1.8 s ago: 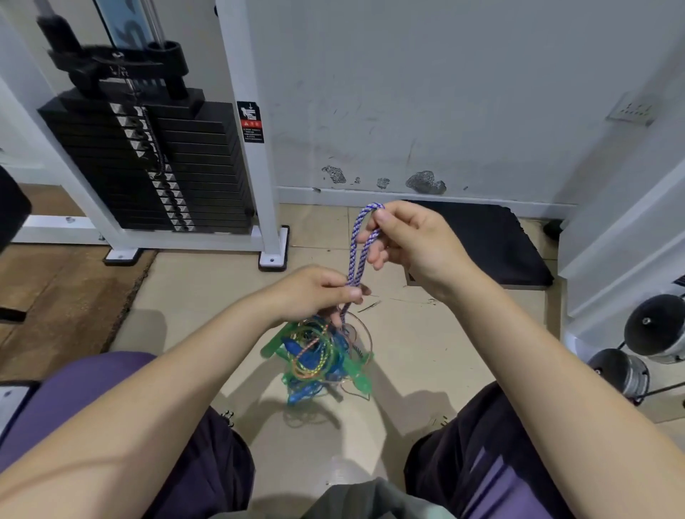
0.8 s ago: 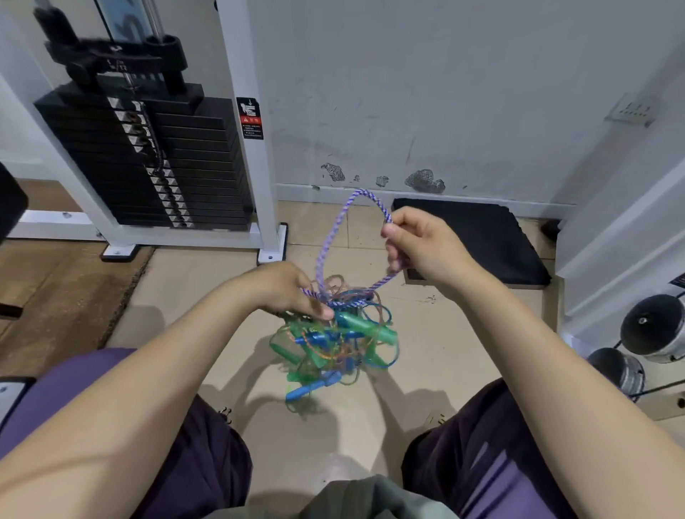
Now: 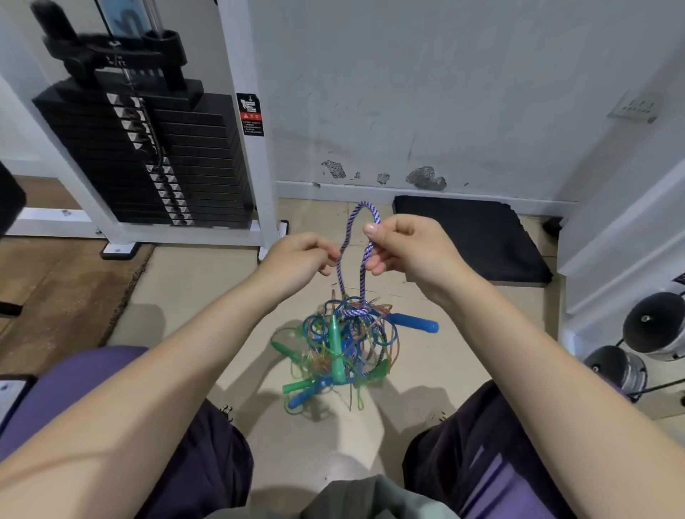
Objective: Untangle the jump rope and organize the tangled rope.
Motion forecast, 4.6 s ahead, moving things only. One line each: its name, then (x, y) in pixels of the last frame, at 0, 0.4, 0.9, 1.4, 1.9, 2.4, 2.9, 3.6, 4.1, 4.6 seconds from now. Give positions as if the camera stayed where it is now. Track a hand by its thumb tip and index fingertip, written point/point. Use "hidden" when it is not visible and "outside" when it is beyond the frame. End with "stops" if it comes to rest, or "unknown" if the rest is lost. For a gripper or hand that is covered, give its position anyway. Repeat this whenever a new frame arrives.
tangled bundle of colorful jump ropes: (345, 340) (328, 340) (332, 321) (331, 318) (321, 316) (323, 313) (318, 324) (326, 323) (310, 320) (316, 320)
left hand: (319, 259)/(340, 256) (346, 311)/(339, 294) (349, 262)/(342, 273) (337, 254)/(334, 262) (333, 254)/(304, 263) (318, 263)/(303, 267) (338, 261)/(316, 272) (335, 254)/(320, 262) (312, 254)/(284, 264) (333, 251)/(327, 264)
right hand: (364, 229)/(373, 241) (394, 202)/(392, 216) (349, 265)/(355, 264) (349, 269)/(363, 276) (377, 259)/(385, 270) (392, 238)/(398, 261) (368, 298)/(368, 302) (351, 289)/(363, 277) (386, 262)/(390, 270) (359, 270)/(372, 257)

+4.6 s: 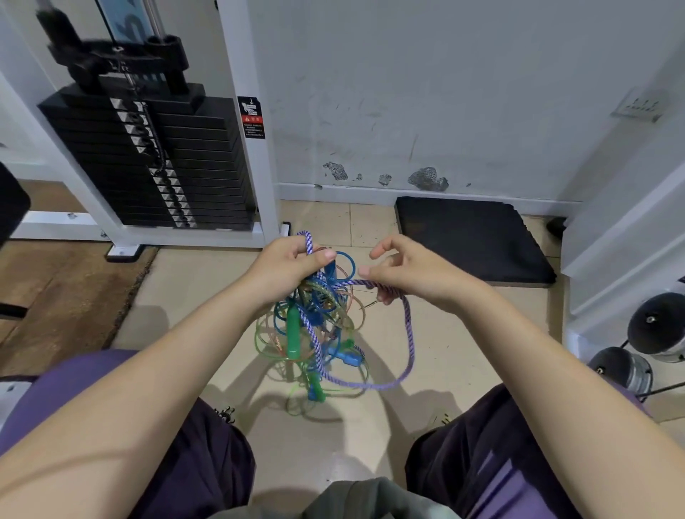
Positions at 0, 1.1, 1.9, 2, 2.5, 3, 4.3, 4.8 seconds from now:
tangled bundle of colorful jump ropes: (316, 321) (325, 320) (340, 328) (327, 330) (330, 330) (335, 342) (331, 316) (344, 326)
left hand: (332, 253)/(326, 265) (338, 255)/(342, 269) (348, 305)/(356, 278) (332, 305)/(331, 280) (335, 297)/(321, 267) (357, 284)/(321, 284) (353, 293)/(337, 276) (352, 288)/(340, 269)
right hand: (358, 272)/(372, 258) (344, 289)/(356, 282) (371, 229)/(371, 232) (389, 213)/(386, 215) (367, 274)/(370, 271) (350, 284)/(368, 295) (350, 277)/(364, 276) (350, 285)/(360, 284)

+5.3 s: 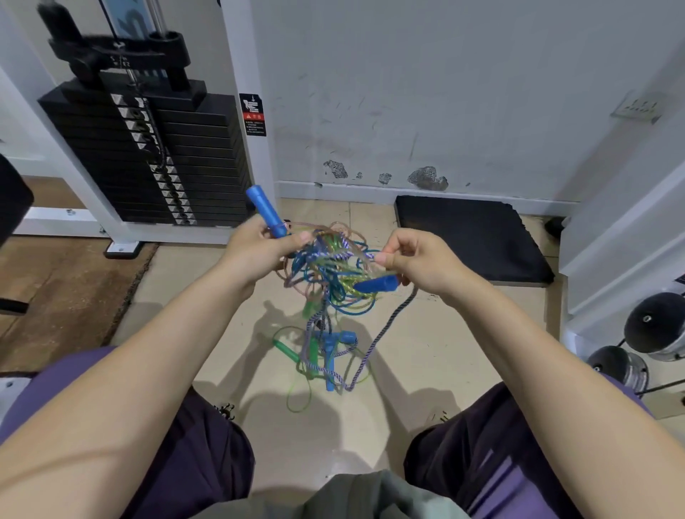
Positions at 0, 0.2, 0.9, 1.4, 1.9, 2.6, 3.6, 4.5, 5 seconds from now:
tangled bundle of colorful jump ropes: (335, 287) (337, 288) (362, 294) (354, 318) (355, 319) (343, 316) (318, 330) (330, 369) (303, 392)
left hand: (308, 237)/(293, 232) (312, 244)/(296, 237) (318, 300)/(318, 271) (350, 272)/(351, 266) (328, 283)/(346, 288) (336, 265)/(333, 265) (307, 269)/(278, 273) (354, 257)/(360, 273) (342, 184)/(355, 202)
right hand: (374, 259)/(389, 262) (384, 249)/(395, 253) (406, 220)/(412, 228) (358, 258)/(371, 263) (364, 249)/(378, 255) (367, 265)/(382, 267) (373, 277)/(398, 282) (350, 109)/(344, 111) (351, 273)/(348, 285)

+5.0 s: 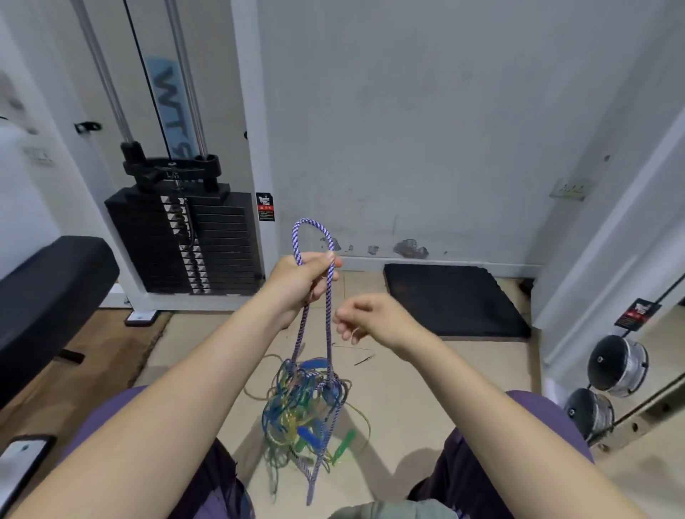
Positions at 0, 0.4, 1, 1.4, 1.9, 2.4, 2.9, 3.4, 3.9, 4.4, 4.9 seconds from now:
tangled bundle of colorful jump ropes: (305, 405) (310, 397) (317, 371) (321, 353) (324, 360) (320, 355) (316, 355) (320, 357) (314, 357) stops
left hand: (330, 254)/(339, 266) (324, 256)/(329, 262) (329, 307)/(335, 314) (325, 289)/(332, 294) (335, 315)/(326, 315) (336, 321)/(320, 322) (320, 300)/(323, 310) (318, 298)/(323, 306) (322, 303)/(323, 306) (319, 307)/(316, 311) (322, 316)/(322, 313)
right hand: (339, 315)/(337, 323) (332, 303)/(330, 310) (345, 277)/(345, 269) (323, 311)/(325, 295) (337, 304)/(340, 303) (335, 305)/(336, 305) (337, 300)/(336, 294) (329, 309)/(336, 299) (336, 304)/(333, 303) (331, 300)/(330, 300) (339, 298)/(337, 301)

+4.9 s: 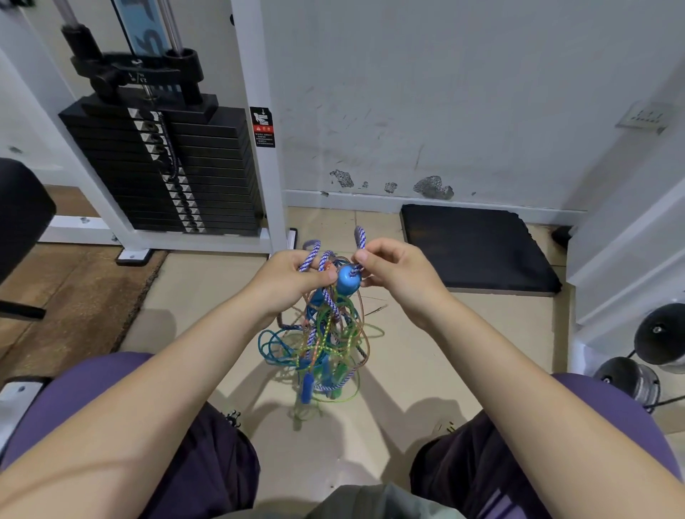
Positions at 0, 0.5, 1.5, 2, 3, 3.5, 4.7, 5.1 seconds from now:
tangled bundle of colorful jump ropes: (321, 334) (303, 340) (307, 365) (314, 372) (325, 382) (321, 384) (325, 374) (329, 370)
left hand: (334, 276)/(334, 273) (324, 274)/(323, 278) (350, 288)/(344, 284) (352, 302)/(350, 306) (355, 297)/(353, 301) (349, 265)/(347, 266) (343, 273)/(349, 274) (342, 251)/(343, 254)
right hand: (358, 255)/(355, 259) (404, 218)/(396, 234) (354, 244)/(350, 253) (381, 223)/(369, 232) (370, 230)/(357, 233) (352, 269)/(351, 282) (370, 235)/(358, 229) (354, 272)/(350, 279)

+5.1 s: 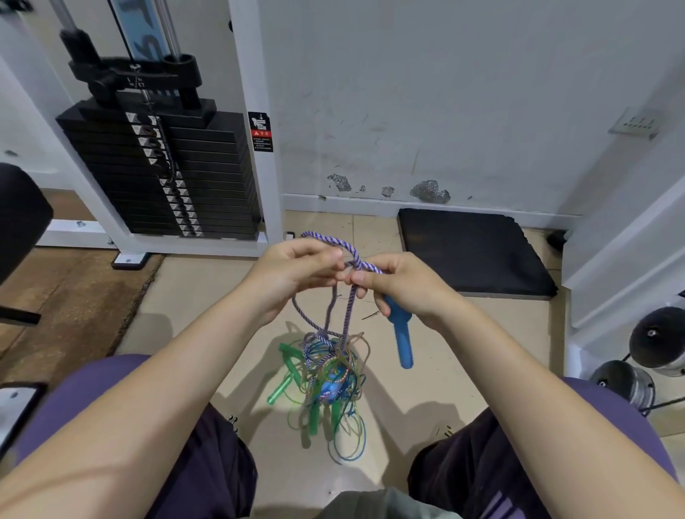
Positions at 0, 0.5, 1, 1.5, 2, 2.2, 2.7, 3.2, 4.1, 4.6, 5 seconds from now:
tangled bundle of colorful jump ropes: (327, 375) (331, 354) (326, 360) (325, 345) (337, 323) (343, 320) (332, 360) (328, 344) (345, 317) (339, 329) (335, 335)
left hand: (340, 256)/(341, 258) (339, 278)/(339, 289) (345, 277)/(346, 287) (351, 274)/(342, 265) (326, 284)/(323, 289) (330, 309)/(325, 305) (364, 323)/(356, 304) (359, 286)/(344, 286) (322, 277)/(294, 289) (332, 286)/(330, 281) (335, 301)/(324, 269)
right hand: (352, 276)/(348, 283) (367, 250)/(360, 243) (345, 272)/(349, 277) (344, 280)/(342, 281) (413, 236)/(407, 244) (397, 240)/(396, 254) (362, 239)/(355, 243) (359, 259)/(365, 271) (406, 232)/(403, 244) (353, 294)/(359, 286) (347, 284)/(363, 297)

